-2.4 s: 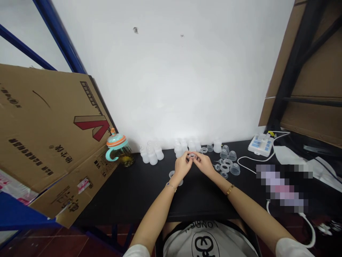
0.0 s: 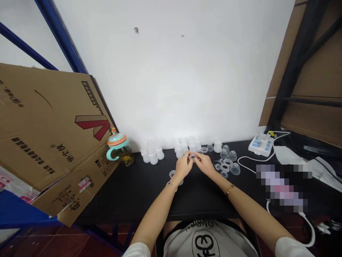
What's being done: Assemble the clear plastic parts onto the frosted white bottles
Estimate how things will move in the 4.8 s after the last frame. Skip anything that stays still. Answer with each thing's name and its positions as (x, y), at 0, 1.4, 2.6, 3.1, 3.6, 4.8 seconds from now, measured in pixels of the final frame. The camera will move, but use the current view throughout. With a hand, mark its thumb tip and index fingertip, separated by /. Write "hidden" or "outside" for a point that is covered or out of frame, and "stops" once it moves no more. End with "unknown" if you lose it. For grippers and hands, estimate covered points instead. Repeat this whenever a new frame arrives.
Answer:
clear plastic collar ring with nipple: (192, 156) (193, 157) (192, 157) (192, 157) (192, 160) (192, 164)
left hand: (192, 157)/(193, 155) (194, 159)/(195, 155) (189, 158)/(191, 153) (195, 160)/(193, 152) (195, 162)/(194, 157) (195, 168)/(194, 160)
right hand: (194, 157)/(190, 155) (196, 157)/(193, 155) (193, 154)/(194, 155) (193, 156)/(192, 153) (194, 160)/(191, 157) (220, 153)/(216, 152)

